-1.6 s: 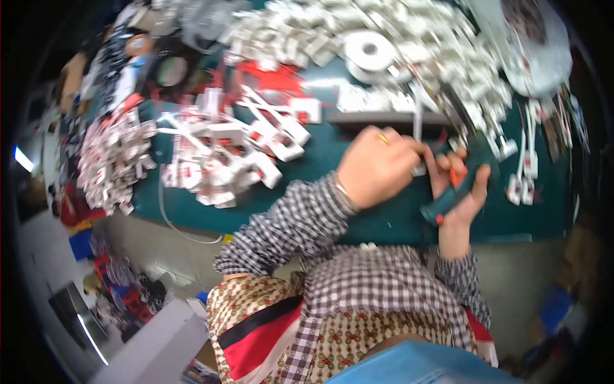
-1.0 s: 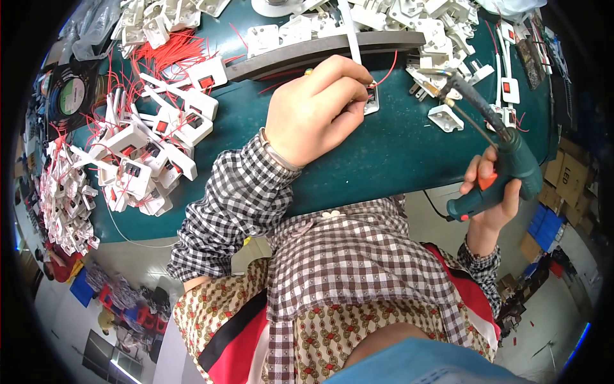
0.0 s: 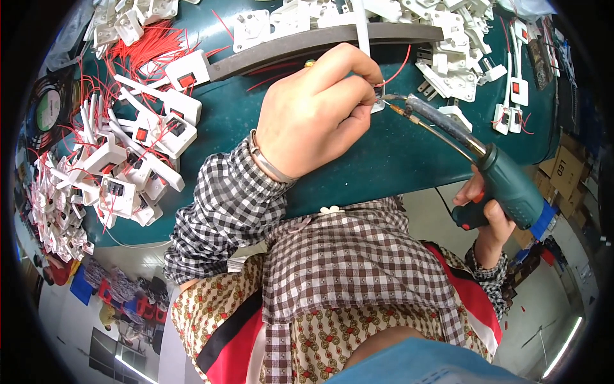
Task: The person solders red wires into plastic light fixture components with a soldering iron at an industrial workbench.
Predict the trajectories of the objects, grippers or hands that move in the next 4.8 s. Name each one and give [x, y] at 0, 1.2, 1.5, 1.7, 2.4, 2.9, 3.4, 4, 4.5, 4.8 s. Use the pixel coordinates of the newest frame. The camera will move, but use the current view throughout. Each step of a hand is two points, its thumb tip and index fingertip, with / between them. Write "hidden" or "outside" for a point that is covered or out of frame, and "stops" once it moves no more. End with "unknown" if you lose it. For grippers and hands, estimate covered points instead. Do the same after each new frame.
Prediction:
green soldering gun: [501, 173] [504, 175] [504, 175] [502, 175] [508, 176] [507, 178] [503, 176] [508, 180] [514, 181] [524, 177]
left hand: [355, 104]/[361, 100] [358, 103]/[364, 101] [357, 102]/[365, 99] [358, 101]/[366, 99] [357, 101]/[367, 99] [358, 101]/[366, 99] [358, 101]/[366, 99] [358, 100]/[366, 100] [358, 100]/[366, 100] [358, 122]/[386, 93]
right hand: [491, 206]/[476, 159] [491, 210]/[478, 162] [490, 210]/[478, 161] [488, 210]/[477, 162] [496, 211]/[482, 163] [493, 212]/[480, 163] [489, 210]/[477, 163] [493, 215]/[483, 163] [502, 215]/[485, 167] [524, 208]/[499, 165]

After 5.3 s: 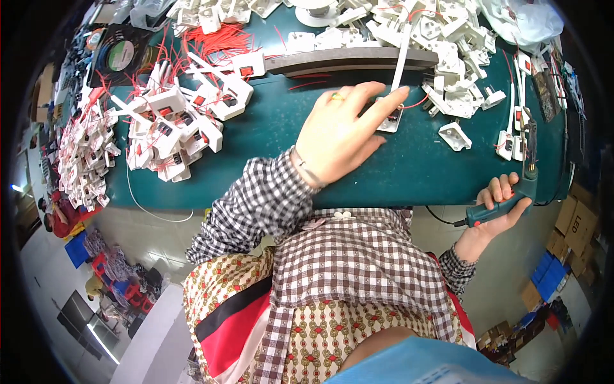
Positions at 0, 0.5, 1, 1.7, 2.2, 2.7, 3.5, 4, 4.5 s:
green soldering gun: [528, 180] [523, 182] [520, 179] [523, 182] [518, 215] [497, 216] [482, 210] [479, 208] [487, 209]
short red wire: [307, 84] [309, 82] [321, 96] [327, 102] hidden hidden [391, 121] stops
left hand: [372, 134]/[397, 95] [303, 94]/[300, 83] [317, 97]/[306, 90] [322, 107]/[314, 103] [377, 125]/[387, 120] stops
right hand: [529, 205]/[513, 177] [525, 204]/[510, 174] [523, 198]/[506, 169] [526, 207]/[509, 177] [514, 244]/[502, 197] [487, 247]/[474, 206] [466, 236]/[459, 203] [464, 233]/[456, 206] [469, 238]/[461, 203]

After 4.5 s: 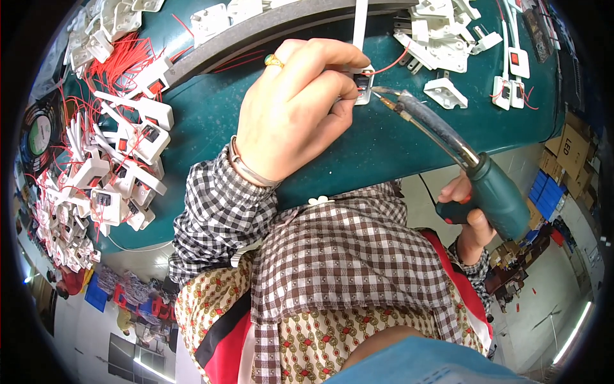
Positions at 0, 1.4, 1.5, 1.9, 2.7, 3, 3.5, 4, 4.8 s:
green soldering gun: [490, 181] [527, 145] [527, 145] [530, 149] [534, 149] [533, 150] [532, 145] [536, 138] [538, 146]
white lamp housing with stem: [363, 86] [341, 74] [341, 74] [344, 84] [364, 89] [369, 88] [350, 117] [314, 84] [299, 82]
short red wire: [361, 89] hidden hidden [319, 93] [372, 102] [374, 102] [314, 132] [291, 95] [278, 97]
left hand: [336, 98]/[346, 91] [346, 106]/[348, 100] [346, 105]/[348, 102] [329, 123]/[323, 109] [340, 103]/[351, 72] [344, 102]/[360, 77] [332, 142]/[307, 111] [310, 109]/[281, 83] [296, 104]/[304, 88]
right hand: [472, 221]/[459, 170] [531, 169]/[512, 134] [531, 169]/[511, 134] [533, 172]/[516, 138] [535, 172]/[523, 142] [533, 172]/[522, 141] [533, 165]/[523, 135] [538, 156]/[526, 127] [538, 166]/[527, 138]

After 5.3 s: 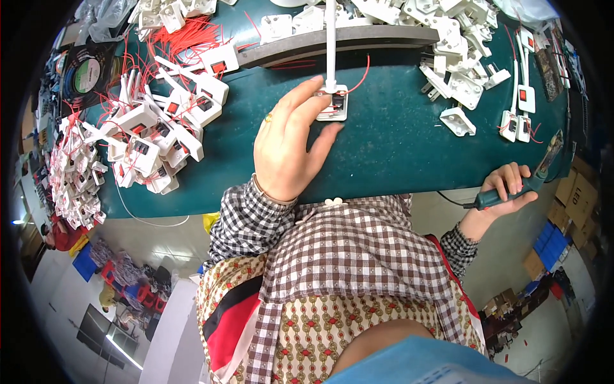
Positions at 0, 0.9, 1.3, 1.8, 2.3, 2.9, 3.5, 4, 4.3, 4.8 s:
green soldering gun: [534, 181] [536, 177] [537, 165] [536, 171] [542, 181] [552, 178] [556, 174] [557, 177] [553, 168] [524, 143]
white lamp housing with stem: [333, 103] [311, 120] [279, 136] [120, 146] [124, 117] stops
white lamp housing with stem: [508, 126] [508, 126] [508, 126] [508, 126] [508, 126] [508, 126] [499, 114] [448, 124] [364, 92] [384, 90]
short red wire: [324, 111] [305, 139] hidden hidden hidden hidden hidden hidden hidden hidden
left hand: [330, 124]/[326, 97] [317, 135]/[282, 134] [286, 148]/[242, 154] [134, 169]/[101, 152] [137, 156]/[104, 133] [158, 179]/[114, 116] [510, 91]/[504, 60] [473, 90]/[454, 66] [342, 58]/[324, 42] [360, 109]/[358, 94]
right hand: [534, 201]/[527, 174] [533, 196]/[529, 170] [536, 185]/[529, 161] [537, 186]/[533, 163] [541, 198]/[536, 169] [552, 196]/[546, 164] [555, 191]/[550, 159] [559, 194]/[554, 161] [553, 185]/[548, 154] [529, 170]/[508, 128]

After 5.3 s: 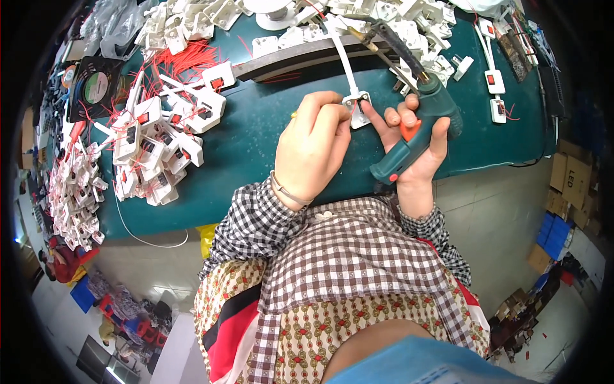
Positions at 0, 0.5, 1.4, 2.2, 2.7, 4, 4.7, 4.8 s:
green soldering gun: [436, 103] [430, 103] [419, 106] [424, 104] stops
white lamp housing with stem: [358, 109] [356, 110] [345, 110] [350, 113] stops
left hand: [344, 124]/[343, 116] [342, 127]/[342, 109] [326, 97]/[320, 85] [327, 108]/[322, 100] [336, 105]/[323, 96] [329, 112]/[334, 102] stops
right hand: [456, 123]/[412, 101] [450, 126]/[406, 105] [439, 130]/[393, 108] [444, 130]/[400, 107] stops

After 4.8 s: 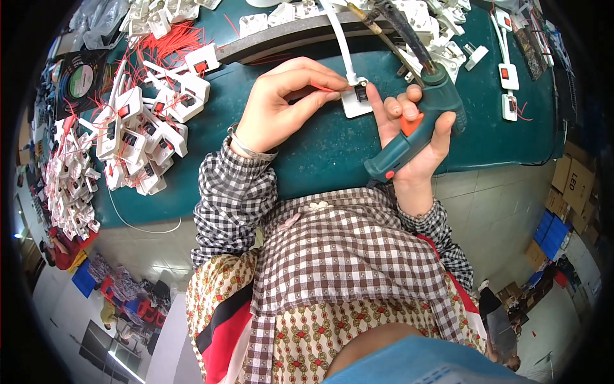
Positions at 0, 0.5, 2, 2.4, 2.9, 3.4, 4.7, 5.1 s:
green soldering gun: [439, 92] [440, 92] [441, 95] [441, 97] [436, 97] [475, 124] [497, 156] [494, 152]
left hand: [327, 94]/[340, 86] [329, 93]/[342, 85] [348, 92]/[350, 84] [356, 91]/[357, 82] [342, 95]/[338, 87] [343, 97]/[345, 87] [348, 91]/[351, 87] [350, 92]/[352, 88]
right hand: [463, 122]/[413, 94] [463, 121]/[413, 93] [462, 129]/[415, 95] [464, 130]/[422, 100] [461, 130]/[412, 99] [490, 157]/[451, 120] [492, 183]/[470, 151] [487, 180]/[468, 151]

